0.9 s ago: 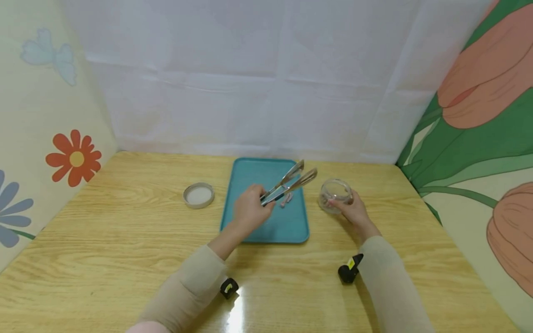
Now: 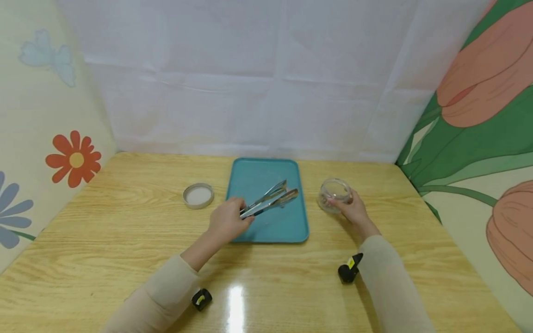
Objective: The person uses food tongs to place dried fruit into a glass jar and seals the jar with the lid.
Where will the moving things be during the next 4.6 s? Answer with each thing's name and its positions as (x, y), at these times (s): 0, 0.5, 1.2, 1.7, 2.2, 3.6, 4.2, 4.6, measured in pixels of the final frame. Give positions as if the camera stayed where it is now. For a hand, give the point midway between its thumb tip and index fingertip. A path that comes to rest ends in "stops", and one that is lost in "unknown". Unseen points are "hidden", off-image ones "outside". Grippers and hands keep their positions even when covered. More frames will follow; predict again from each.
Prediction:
metal food tongs: (263, 203) (258, 207) (255, 209) (252, 210) (252, 209) (263, 192) (286, 191) (298, 191)
pinkish dried fruit strip: (281, 203) (281, 203) (281, 203) (283, 193) (283, 192) (297, 171) (320, 171) (333, 174)
left hand: (240, 216) (234, 219) (233, 221) (231, 220) (230, 220) (243, 205) (266, 202) (277, 204)

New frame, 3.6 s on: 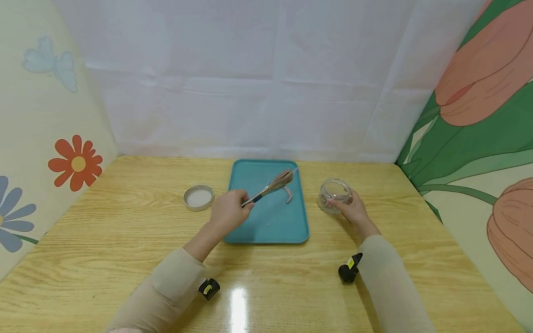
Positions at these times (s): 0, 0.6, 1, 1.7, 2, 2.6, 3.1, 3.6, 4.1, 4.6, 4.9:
metal food tongs: (261, 193) (285, 192) (297, 192) (303, 195) (303, 196) (303, 195) (296, 193) (287, 193) (274, 196) (268, 202) (267, 205)
pinkish dried fruit strip: (294, 171) (317, 171) (331, 174) (338, 178) (338, 181) hidden hidden hidden hidden hidden hidden
left hand: (242, 206) (265, 203) (276, 204) (282, 207) (283, 207) (283, 206) (276, 205) (268, 205) (255, 209) (249, 213) (248, 214)

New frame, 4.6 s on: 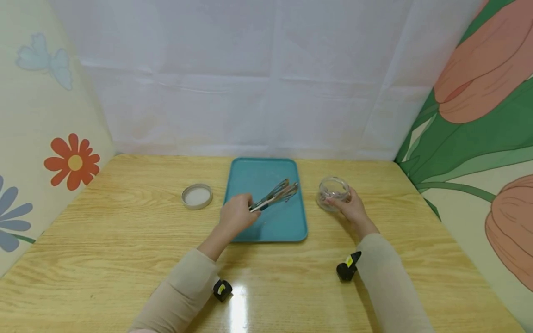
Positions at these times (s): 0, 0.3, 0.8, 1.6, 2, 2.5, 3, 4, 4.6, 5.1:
metal food tongs: (266, 201) (265, 204) (263, 204) (257, 203) (257, 199) (264, 191) (281, 185) (303, 193) stops
pinkish dried fruit strip: (287, 194) (287, 194) (287, 194) (281, 187) (281, 182) (290, 173) (308, 166) (332, 179) (333, 181) hidden
left hand: (247, 211) (246, 213) (244, 213) (238, 212) (240, 208) (247, 201) (262, 196) (283, 204) stops

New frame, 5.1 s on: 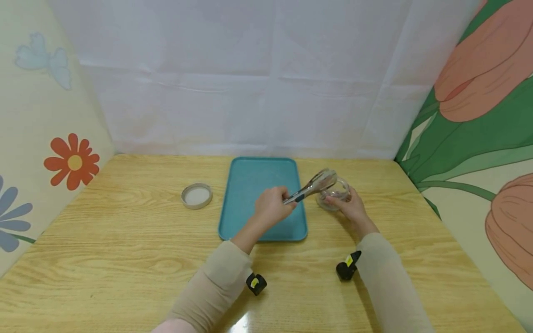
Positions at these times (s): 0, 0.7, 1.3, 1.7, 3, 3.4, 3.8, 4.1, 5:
metal food tongs: (304, 192) (289, 184) (259, 172) (235, 171) (176, 172) (165, 177) (159, 184) (158, 187) (160, 191)
left hand: (284, 204) (270, 198) (246, 186) (224, 182) (165, 182) (154, 188) (150, 194) (149, 197) (149, 200)

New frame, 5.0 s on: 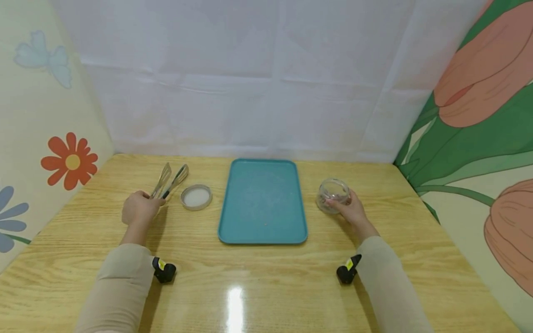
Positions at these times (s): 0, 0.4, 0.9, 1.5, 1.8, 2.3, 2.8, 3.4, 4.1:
left hand: (147, 201) (147, 203) (147, 204) (146, 191) (150, 179) (178, 184) (183, 193) (185, 198) (186, 199)

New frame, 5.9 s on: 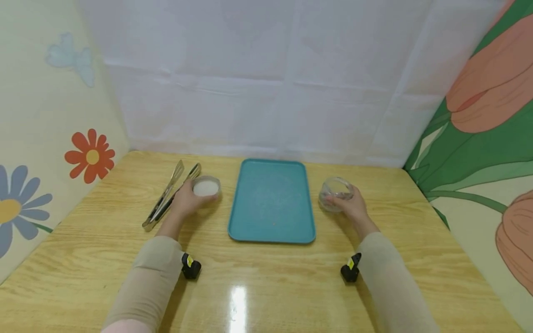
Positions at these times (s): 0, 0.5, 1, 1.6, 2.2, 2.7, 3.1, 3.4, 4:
clear glass jar: (336, 194) (326, 189) (315, 186) (297, 188) (290, 191) (289, 194) (287, 197) (286, 197) (282, 198)
round jar lid: (206, 188) (221, 185) (237, 181) (251, 181) (260, 183) (263, 181) (267, 174) (273, 175) (281, 181)
left hand: (196, 187) (212, 186) (227, 181) (243, 181) (251, 184) (254, 181) (258, 170) (267, 176) (276, 178)
right hand: (327, 189) (315, 184) (304, 181) (288, 182) (280, 187) (281, 190) (278, 191) (277, 191) (267, 192)

